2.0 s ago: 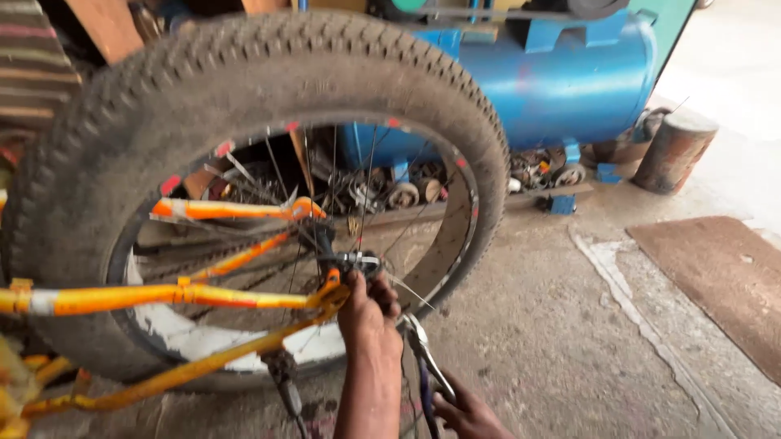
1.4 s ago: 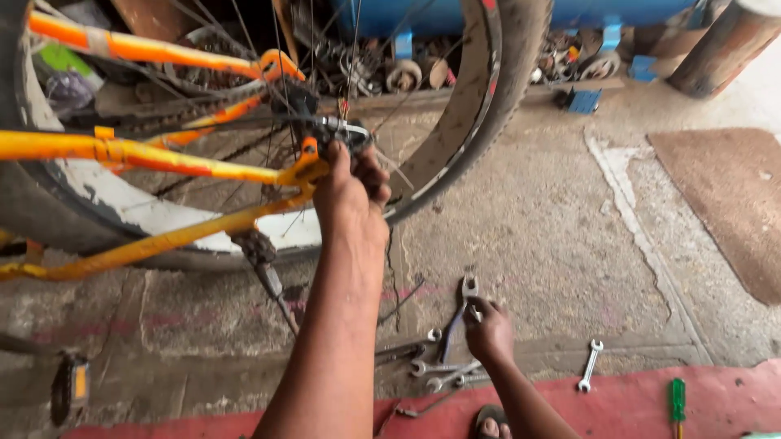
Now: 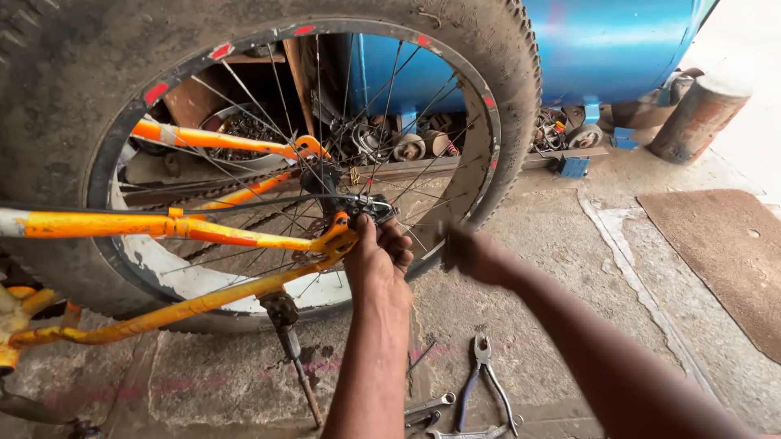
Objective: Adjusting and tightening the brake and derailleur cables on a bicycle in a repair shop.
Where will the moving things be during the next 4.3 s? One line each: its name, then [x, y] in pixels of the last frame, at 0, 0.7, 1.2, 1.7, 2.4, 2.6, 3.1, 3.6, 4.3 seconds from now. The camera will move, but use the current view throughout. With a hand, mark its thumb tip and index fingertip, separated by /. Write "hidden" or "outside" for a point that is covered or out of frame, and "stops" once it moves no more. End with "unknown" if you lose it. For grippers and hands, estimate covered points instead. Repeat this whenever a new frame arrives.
black bent Allen key: [444, 246] [422, 225] [415, 238] [429, 223] [411, 212] [409, 211] [408, 213] [441, 255] [407, 172]
right hand: [447, 258]/[438, 248] [401, 228]/[398, 227] [397, 237]/[392, 234] [435, 238]/[433, 223] [415, 209]/[417, 204] [412, 212]/[413, 205] [412, 216]/[413, 208] [425, 209]/[420, 200] [412, 183]/[418, 197]

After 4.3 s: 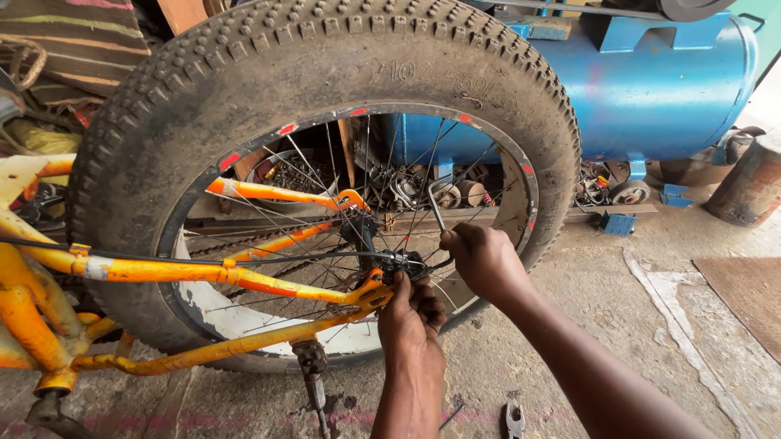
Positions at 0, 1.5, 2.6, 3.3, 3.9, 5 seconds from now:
black bent Allen key: [441, 222] [440, 265] [472, 272] [441, 236] [427, 242] [420, 248]
left hand: [397, 273]/[422, 279] [396, 273]/[420, 279] [397, 272]/[419, 278] outside [302, 84]/outside [301, 88]/outside
right hand: [445, 234]/[450, 247] [453, 264]/[450, 255] [448, 271]/[441, 257] [448, 230]/[439, 223] [435, 246]/[429, 238] [425, 250]/[420, 244]

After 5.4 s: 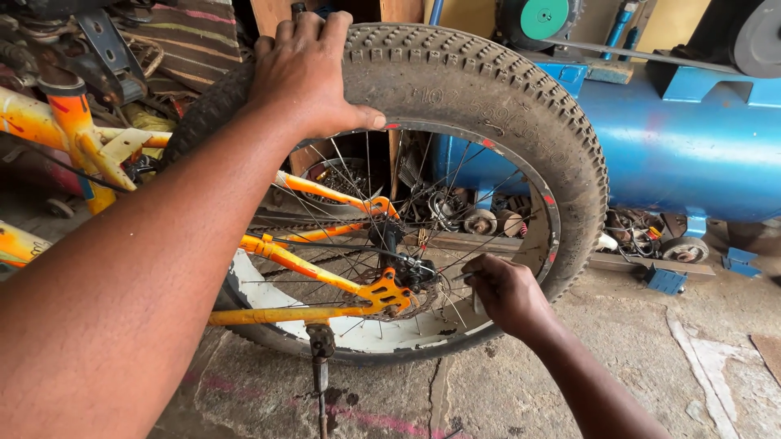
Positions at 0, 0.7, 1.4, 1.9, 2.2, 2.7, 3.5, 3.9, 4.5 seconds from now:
black bent Allen key: [472, 290] [466, 308] [465, 294] [451, 279] [448, 279] [453, 283] [490, 328] [461, 278] [458, 280]
right hand: [472, 276]/[467, 272] [453, 280]/[447, 276] [456, 279]/[451, 273] [456, 281]/[450, 274] [455, 280]/[451, 274] [455, 282]/[451, 276] [472, 271]/[472, 283] [469, 279]/[467, 274] [462, 281]/[461, 282]

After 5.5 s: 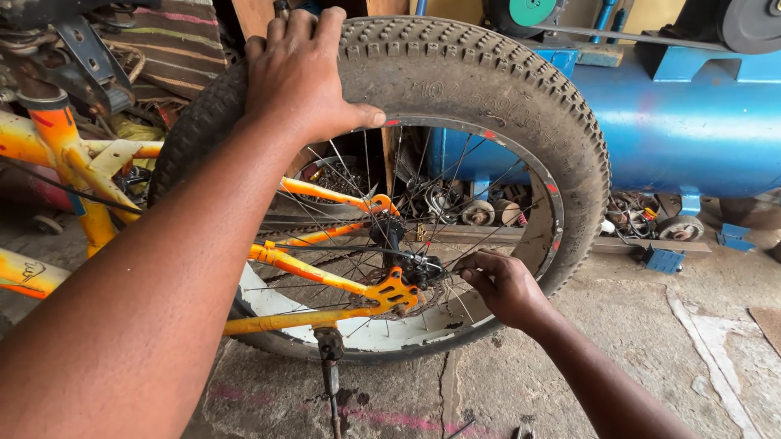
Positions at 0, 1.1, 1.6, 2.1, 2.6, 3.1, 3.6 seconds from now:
black bent Allen key: [459, 272] [454, 276] [453, 272] [458, 280] [460, 280] [497, 128] outside
orange and yellow fat-tire bicycle: [269, 255] [269, 255] [269, 255] [269, 255] [269, 255] [269, 255] outside
left hand: [374, 123]/[338, 9] [381, 125]/[340, 9] [379, 124]/[340, 11] [386, 125]/[344, 13] [372, 140]/[343, 15] [316, 150]/[306, 29] outside
right hand: [464, 272]/[460, 267] [458, 272]/[454, 271] [456, 268]/[450, 279] [460, 272]/[461, 289] [459, 280]/[458, 280] [477, 126]/[477, 119] outside

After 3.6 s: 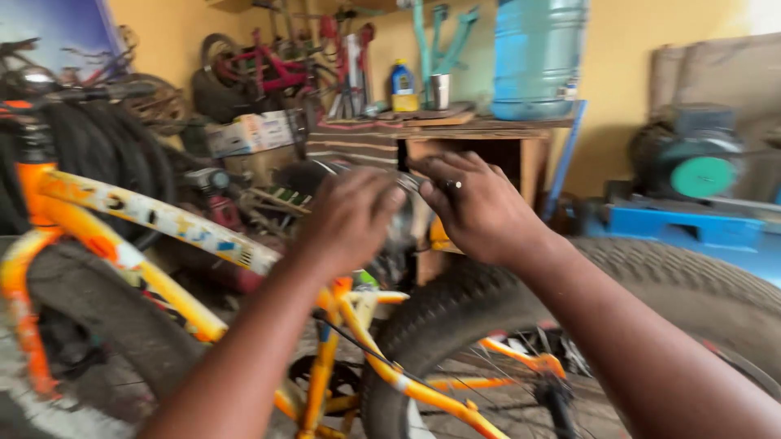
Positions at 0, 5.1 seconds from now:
orange and yellow fat-tire bicycle: [330, 311] [326, 327]
right hand: [425, 190]/[417, 165] [363, 262]/[369, 220]

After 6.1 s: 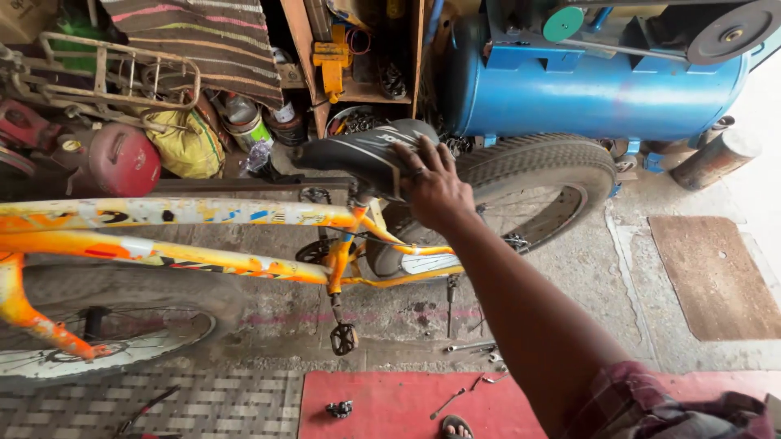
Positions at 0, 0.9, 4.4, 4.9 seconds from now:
orange and yellow fat-tire bicycle: [336, 238] [269, 237] [496, 197] [496, 197]
small silver spanner: [603, 340] [603, 340] [603, 340] [520, 351]
left hand: [89, 256]/[41, 261] outside unknown
right hand: [403, 180]/[396, 142] [454, 161]/[451, 142] [540, 408]/[550, 401] unknown

